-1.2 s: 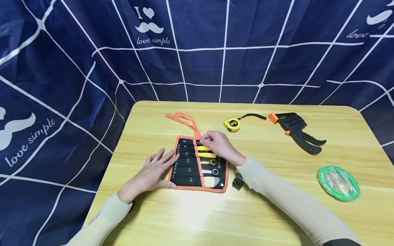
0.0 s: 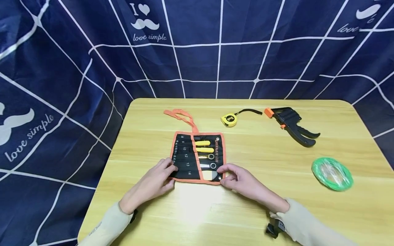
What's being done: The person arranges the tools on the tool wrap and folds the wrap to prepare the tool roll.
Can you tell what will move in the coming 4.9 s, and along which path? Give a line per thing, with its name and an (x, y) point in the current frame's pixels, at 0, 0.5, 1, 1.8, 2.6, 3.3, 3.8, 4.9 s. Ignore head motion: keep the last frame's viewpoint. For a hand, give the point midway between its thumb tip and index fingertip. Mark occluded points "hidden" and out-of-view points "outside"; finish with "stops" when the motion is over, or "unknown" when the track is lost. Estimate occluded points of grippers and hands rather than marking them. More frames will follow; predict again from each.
black tool wrap with orange trim: (198, 158) (198, 152) (198, 152) (199, 151) (200, 148) (199, 147) stops
left hand: (181, 176) (181, 168) (182, 162) (182, 166) (181, 159) (183, 152) (184, 150) (187, 147)
right hand: (225, 178) (221, 172) (225, 165) (222, 166) (221, 158) (223, 150) (225, 148) (226, 142)

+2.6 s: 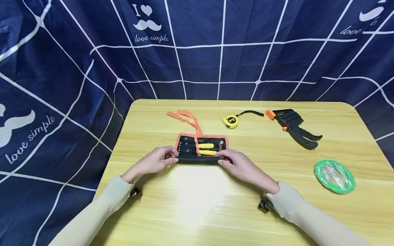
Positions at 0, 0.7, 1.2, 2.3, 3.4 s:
black tool wrap with orange trim: (201, 150) (200, 148) (200, 147) (201, 146) (205, 141)
left hand: (183, 161) (184, 154) (185, 152) (188, 149) (188, 140)
right hand: (222, 159) (224, 152) (226, 149) (228, 143) (233, 139)

